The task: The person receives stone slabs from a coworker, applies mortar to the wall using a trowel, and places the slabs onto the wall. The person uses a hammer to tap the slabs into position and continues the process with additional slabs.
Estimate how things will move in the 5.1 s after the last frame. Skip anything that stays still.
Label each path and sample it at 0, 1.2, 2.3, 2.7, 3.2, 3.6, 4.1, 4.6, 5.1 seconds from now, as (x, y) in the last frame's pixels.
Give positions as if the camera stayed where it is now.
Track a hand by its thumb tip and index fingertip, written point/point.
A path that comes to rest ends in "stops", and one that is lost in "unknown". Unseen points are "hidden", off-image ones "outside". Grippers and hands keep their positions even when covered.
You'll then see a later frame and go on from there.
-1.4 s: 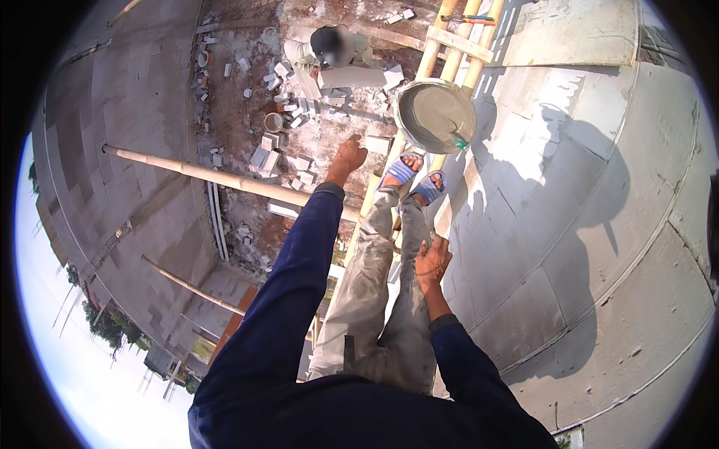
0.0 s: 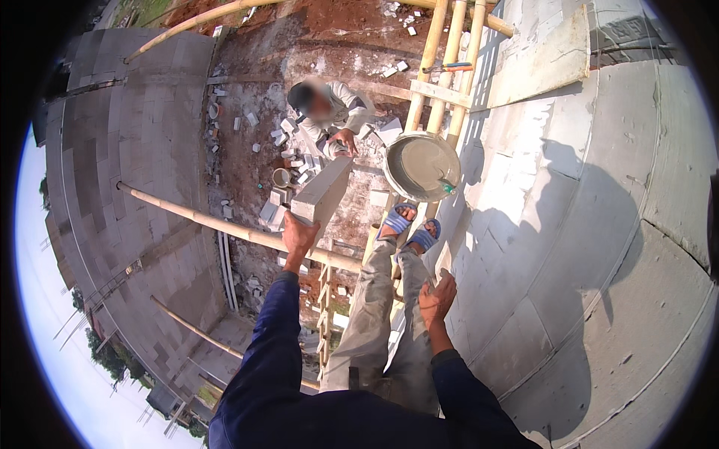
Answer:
long grey concrete block: (321, 193) hidden outside outside outside outside outside outside outside
right hand: (425, 283)/(442, 270) outside outside outside outside outside outside outside outside

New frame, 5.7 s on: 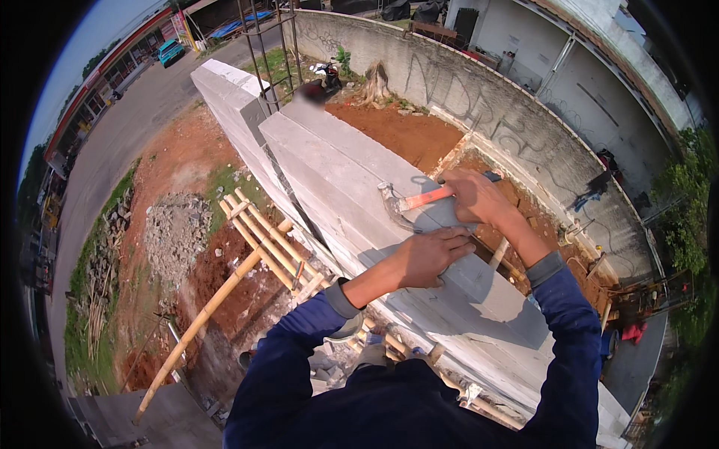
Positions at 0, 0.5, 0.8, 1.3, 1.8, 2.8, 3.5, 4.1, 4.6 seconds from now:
long grey concrete block: (500, 305) (491, 308) (500, 318) (507, 329) (505, 326) (487, 294) (472, 261) (488, 250) hidden
orange-handled claw hammer: (433, 196) (579, 288) (551, 376) (600, 400) (577, 386) (484, 231) (385, 187) stops
left hand: (439, 285)/(470, 248) (432, 278)/(466, 243) (426, 275)/(466, 242) (420, 266)/(461, 236) (418, 266)/(458, 232) (435, 276)/(466, 243) (310, 297)/(305, 296) (353, 383)/(351, 389) (336, 373)/(318, 384)
right hand: (458, 201)/(446, 185) (565, 312)/(563, 313) (542, 399)/(541, 404) (582, 413)/(572, 421) (563, 405)/(559, 415) (494, 264)/(495, 262) (369, 262)/(366, 239) (414, 353)/(409, 341) (428, 364)/(428, 356)

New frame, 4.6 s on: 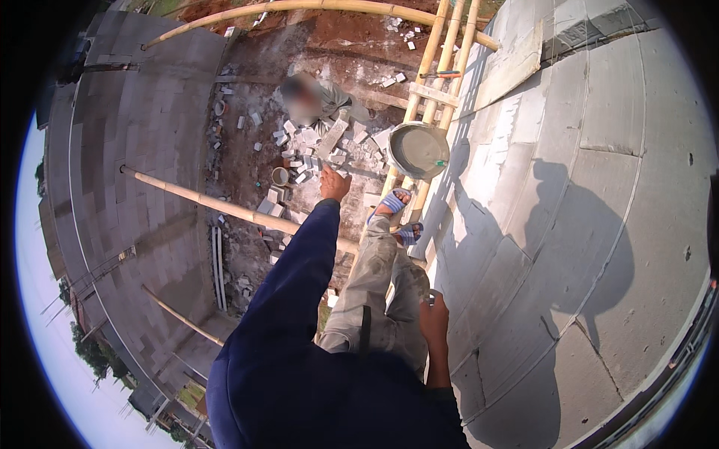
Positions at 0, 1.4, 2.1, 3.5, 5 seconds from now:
grey concrete block with rough end: (331, 137) (382, 189) (419, 188) (388, 184) (387, 179)
green-handled trowel: (436, 162) (434, 165) (440, 161) (398, 189) (435, 162)
left hand: (351, 177)/(323, 163) (351, 227)/(345, 197) (390, 224)/(404, 204) (375, 221)/(368, 183) (375, 225)/(371, 188)
right hand: (422, 300)/(430, 292) (432, 187)/(438, 188) (442, 196)/(446, 193) (422, 228)/(427, 217) (442, 175)/(450, 180)

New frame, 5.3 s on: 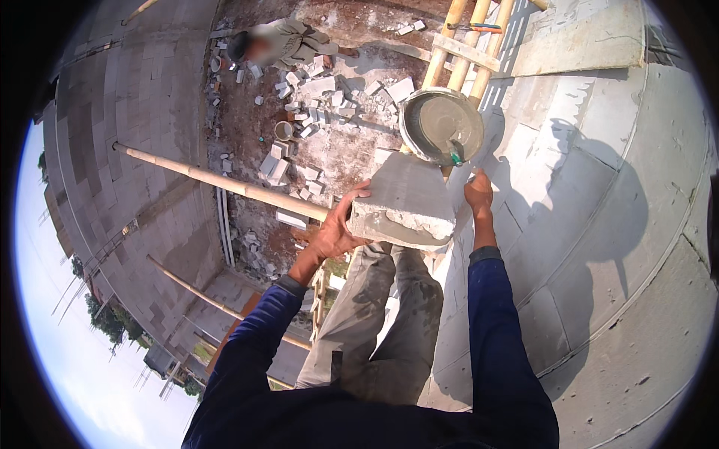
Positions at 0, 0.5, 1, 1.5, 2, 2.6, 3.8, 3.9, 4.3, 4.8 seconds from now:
grey concrete block with rough end: (404, 202) (401, 198) (388, 361) hidden hidden hidden outside outside outside outside
left hand: (377, 245)/(371, 193) (377, 225)/(374, 181) (317, 407)/(338, 368) unknown
right hand: (470, 181)/(475, 171) (422, 210)/(437, 182) (420, 365)/(467, 332) unknown

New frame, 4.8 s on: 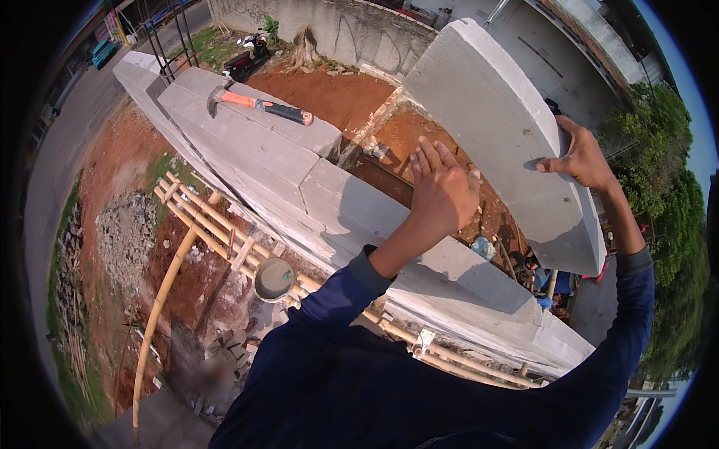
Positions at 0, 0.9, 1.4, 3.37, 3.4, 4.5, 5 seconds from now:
grey concrete block with rough end: (511, 146) (443, 186) (434, 198) (403, 191) (395, 191) (451, 217) (464, 225)
orange-handled claw hammer: (256, 104) (256, 104) (256, 104) (265, 100) (260, 101) (560, 270) (496, 284)
left hand: (480, 179)/(440, 150) (495, 260)/(484, 220) (449, 230)/(437, 185) (463, 221)/(456, 192) (462, 224)/(457, 195) (432, 221)/(432, 186) (431, 220)/(435, 188)
right hand: (544, 172)/(547, 128) (489, 215)/(487, 164) (452, 229)/(458, 188) (320, 124)/(319, 113) (297, 122)/(298, 111) (543, 297)/(527, 304) (487, 310)/(483, 323)

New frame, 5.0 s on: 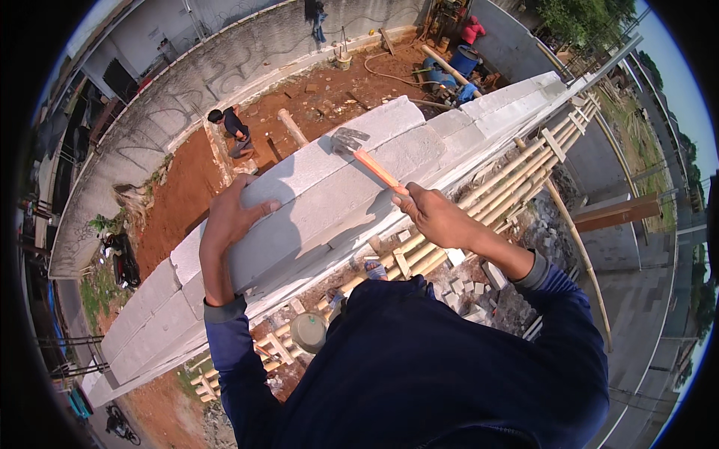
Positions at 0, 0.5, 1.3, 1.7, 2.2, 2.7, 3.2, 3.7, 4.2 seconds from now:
grey concrete block with rough end: (303, 168) (289, 183) (314, 160) (316, 155) (315, 163) (302, 175) (273, 181) (264, 180) (272, 178)
orange-handled claw hammer: (376, 168) (347, 191) (495, 123) (447, 156) (474, 113) (453, 110) (493, 125) (453, 142) (465, 134)
left hand: (278, 205)/(255, 182) (279, 206)/(256, 182) (267, 210)/(251, 191) (273, 207)/(257, 183) (396, 182)/(350, 118) (401, 177)/(350, 118) (416, 170)/(367, 120) (415, 163)/(363, 113) (415, 167)/(361, 117)
right hand: (398, 195)/(414, 201) (375, 218)/(392, 227) (492, 124)/(487, 137) (448, 163)/(453, 184) (480, 133)/(475, 156) (468, 149)/(478, 156) (500, 117)/(497, 132) (470, 135)/(468, 150) (478, 131)/(477, 144)

